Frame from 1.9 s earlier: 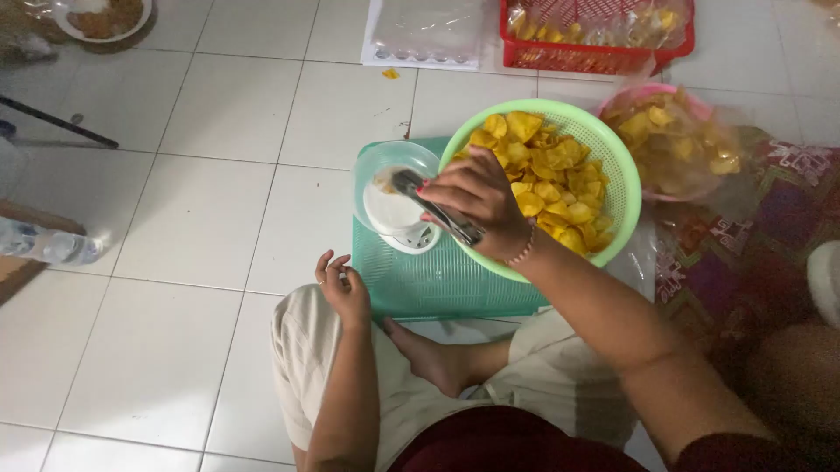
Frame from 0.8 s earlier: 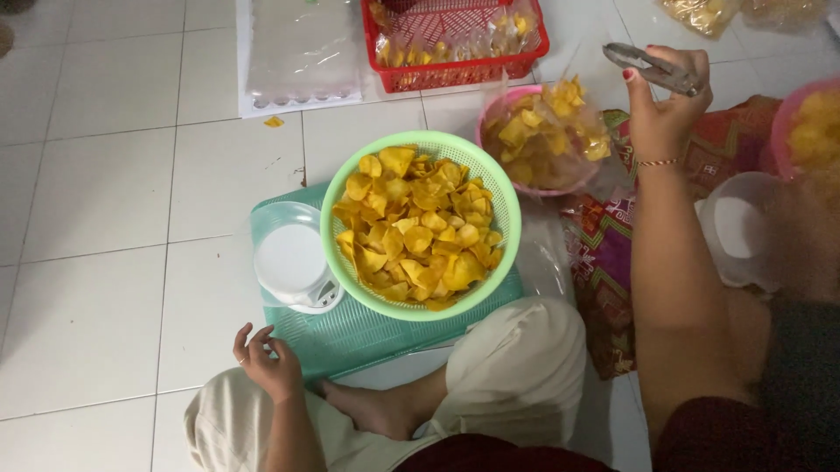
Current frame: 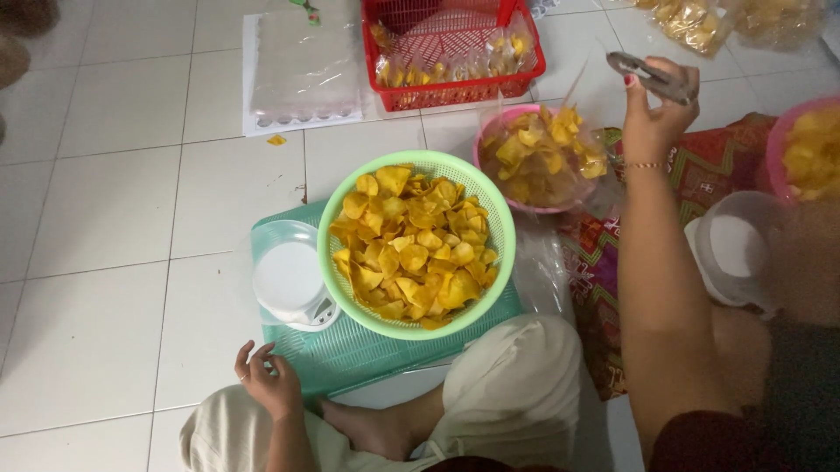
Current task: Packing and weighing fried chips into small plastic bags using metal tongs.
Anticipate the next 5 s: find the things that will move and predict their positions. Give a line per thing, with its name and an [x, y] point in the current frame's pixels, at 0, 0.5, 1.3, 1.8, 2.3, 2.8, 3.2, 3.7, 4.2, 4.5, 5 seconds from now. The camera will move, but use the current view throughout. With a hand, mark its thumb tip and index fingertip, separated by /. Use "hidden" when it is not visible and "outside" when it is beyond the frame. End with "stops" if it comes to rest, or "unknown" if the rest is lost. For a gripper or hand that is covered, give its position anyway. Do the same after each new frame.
metal tongs: [650, 77] [619, 195] [666, 248] [563, 253] [542, 232] [591, 259] [579, 296] [407, 366] [431, 372] [419, 377] [428, 362]
clear plastic bag filled with chips: [562, 128] [549, 142] stops
small clear plastic bag: hidden hidden hidden [544, 254] [528, 251] [555, 256] [525, 322] [327, 400] [278, 317] [286, 310] [339, 325]
left hand: [273, 363]/[273, 349] [272, 359]/[273, 346] [271, 362]/[272, 348] [317, 369]/[320, 357] [367, 377]/[374, 365] [415, 383]/[424, 372] [461, 401]/[468, 369] [329, 368]/[330, 365] [280, 321]/[280, 321] [300, 322]/[302, 322] [381, 372]/[383, 365]
right hand: [631, 79]/[645, 64] [606, 201]/[613, 186] [643, 243]/[661, 233] [544, 272]/[568, 268] [527, 254]/[572, 235] [574, 270]/[572, 261] [546, 301]/[546, 289] [398, 404]/[403, 395] [422, 383]/[405, 348] [390, 401]/[387, 360] [402, 367]/[398, 367]

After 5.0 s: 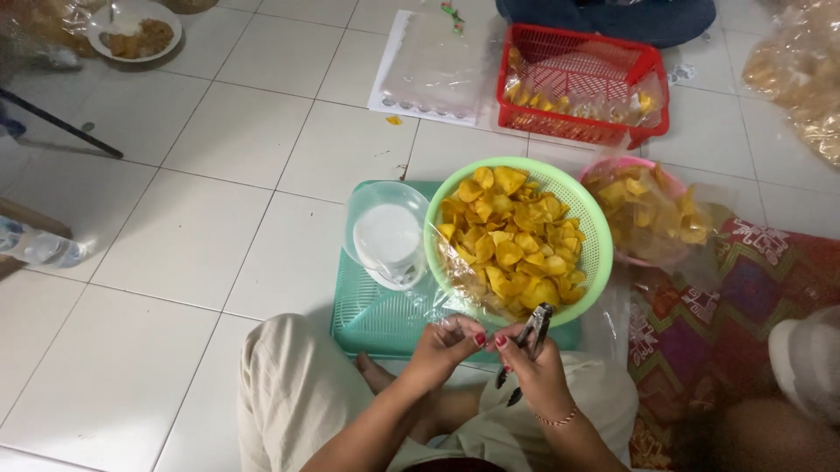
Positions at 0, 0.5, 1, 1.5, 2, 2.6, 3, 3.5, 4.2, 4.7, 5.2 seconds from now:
metal tongs: [528, 346] [515, 355] [517, 353] [524, 345] [540, 352] [529, 370] [528, 365] [518, 376] [515, 387] [503, 385] [496, 383]
small clear plastic bag: [449, 288] [455, 324] [457, 338] [464, 349] [475, 361] [475, 363] [459, 352] [454, 350] [443, 339] [423, 332] [414, 332]
left hand: [480, 342]/[483, 335] [470, 333]/[464, 349] [486, 354]/[468, 353] [497, 367]/[484, 344] [505, 374]/[499, 332] [511, 391]/[498, 316] [441, 342]/[457, 317] [459, 349]/[481, 317] [455, 357]/[453, 302] [445, 336]/[446, 296] [429, 332]/[432, 294]
right hand: [501, 342]/[495, 342] [486, 352]/[483, 353] [491, 352]/[493, 351] [489, 358]/[496, 348] [510, 360]/[519, 369] [506, 362]/[500, 362] [507, 361]/[501, 357] [508, 382]/[475, 347] [521, 384]/[470, 352] [509, 372]/[458, 345] [497, 369]/[454, 340]

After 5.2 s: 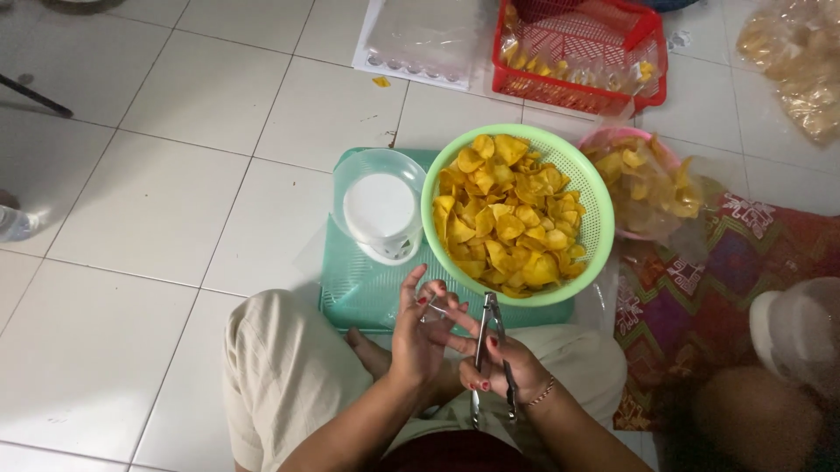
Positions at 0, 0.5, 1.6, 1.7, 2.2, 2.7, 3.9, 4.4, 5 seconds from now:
metal tongs: [491, 354] [486, 355] [574, 233] [572, 237] [588, 238] [597, 244] [561, 331] [520, 337] [544, 345]
small clear plastic bag: [407, 304] [403, 303] [371, 311] [377, 310] [382, 310] [365, 228] [427, 259] [434, 264] [440, 272]
left hand: [424, 304]/[425, 266] [418, 299]/[419, 267] [367, 292]/[372, 271] [371, 291]/[377, 271] [378, 289]/[385, 272] [375, 232]/[380, 208] [423, 257]/[430, 252] [450, 269]/[459, 251] [431, 260]/[431, 240]
right hand: [493, 341]/[447, 312] [481, 339]/[440, 307] [530, 259]/[569, 202] [527, 267]/[567, 202] [547, 239]/[567, 229] [553, 251]/[581, 220] [516, 341]/[535, 316] [484, 337]/[494, 316] [500, 338]/[518, 318]

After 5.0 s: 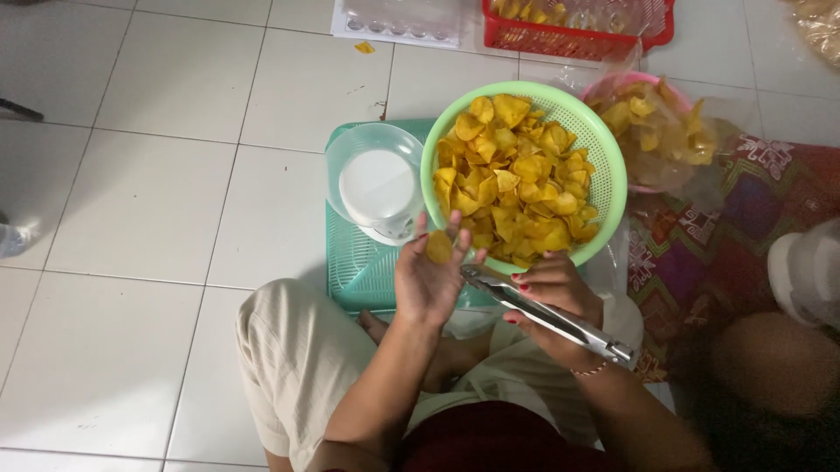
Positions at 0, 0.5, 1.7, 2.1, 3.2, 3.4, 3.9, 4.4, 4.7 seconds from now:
metal tongs: [549, 316] [652, 241] [617, 238] [598, 253] [529, 318] [535, 323] [635, 271] [632, 256] [611, 240]
small clear plastic bag: [436, 246] [419, 246] [422, 247] [421, 248] [433, 234] [427, 235] [396, 236] [408, 237] [411, 238]
left hand: [425, 236]/[424, 214] [405, 236]/[403, 218] [410, 233]/[409, 219] [407, 234]/[407, 219] [434, 240]/[433, 214] [421, 237]/[422, 211] [363, 224]/[380, 202] [376, 222]/[394, 205] [382, 225]/[404, 206]
right hand: [502, 311]/[520, 290] [601, 239]/[635, 216] [573, 239]/[590, 229] [561, 247]/[575, 230] [479, 312]/[501, 290] [482, 316]/[504, 294] [582, 261]/[603, 244] [585, 249]/[602, 233] [573, 235]/[590, 220]

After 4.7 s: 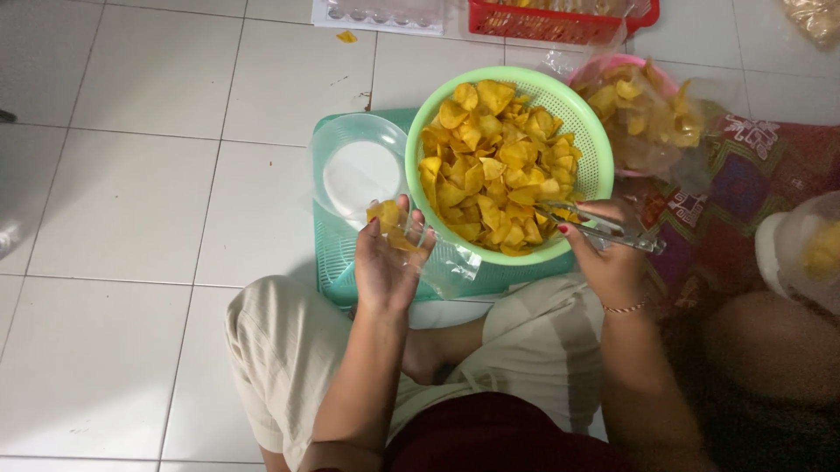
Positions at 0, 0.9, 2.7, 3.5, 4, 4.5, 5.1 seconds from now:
metal tongs: [601, 227] [575, 328] [525, 366] [676, 351] [687, 328] [713, 276] [546, 248]
small clear plastic bag: [400, 231] [403, 231] [383, 223] [384, 224] [389, 223] [384, 225] [393, 226]
left hand: [370, 218]/[393, 199] [381, 230]/[370, 212] [367, 223]/[365, 203] [365, 222]/[364, 201] [365, 221]/[369, 199] [366, 224]/[366, 201] [367, 220]/[375, 198]
right hand: [563, 223]/[580, 208] [512, 311]/[529, 288] outside/[795, 103] [765, 59]/[770, 65] unknown

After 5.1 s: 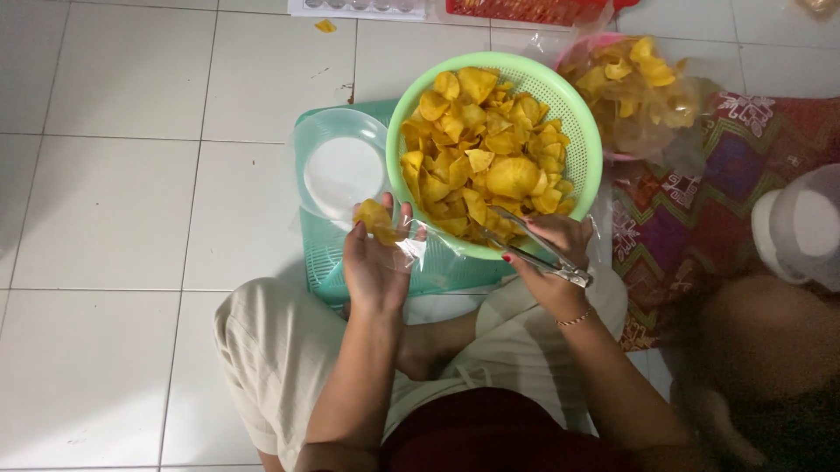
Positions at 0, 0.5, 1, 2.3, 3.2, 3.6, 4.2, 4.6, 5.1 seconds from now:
metal tongs: [541, 246] [609, 267] [508, 305] [551, 316] [577, 203] [574, 208] [562, 177] [567, 177] [591, 223]
small clear plastic bag: [383, 227] [385, 226] [422, 228] [401, 226] [401, 233] [400, 231] [398, 229] [397, 230] [387, 227]
left hand: [355, 223]/[364, 199] [356, 220]/[364, 200] [400, 224]/[410, 198] [374, 220]/[381, 200] [373, 220]/[385, 214] [371, 221]/[382, 213] [369, 221]/[383, 210] [367, 220]/[380, 209] [357, 220]/[371, 205]
right hand: [501, 250]/[527, 224] [559, 270]/[580, 245] [468, 309]/[489, 285] [505, 311]/[524, 293] [540, 215]/[584, 176] [528, 228]/[573, 177] [523, 192]/[542, 168] [529, 183]/[551, 161] [542, 213]/[562, 196]

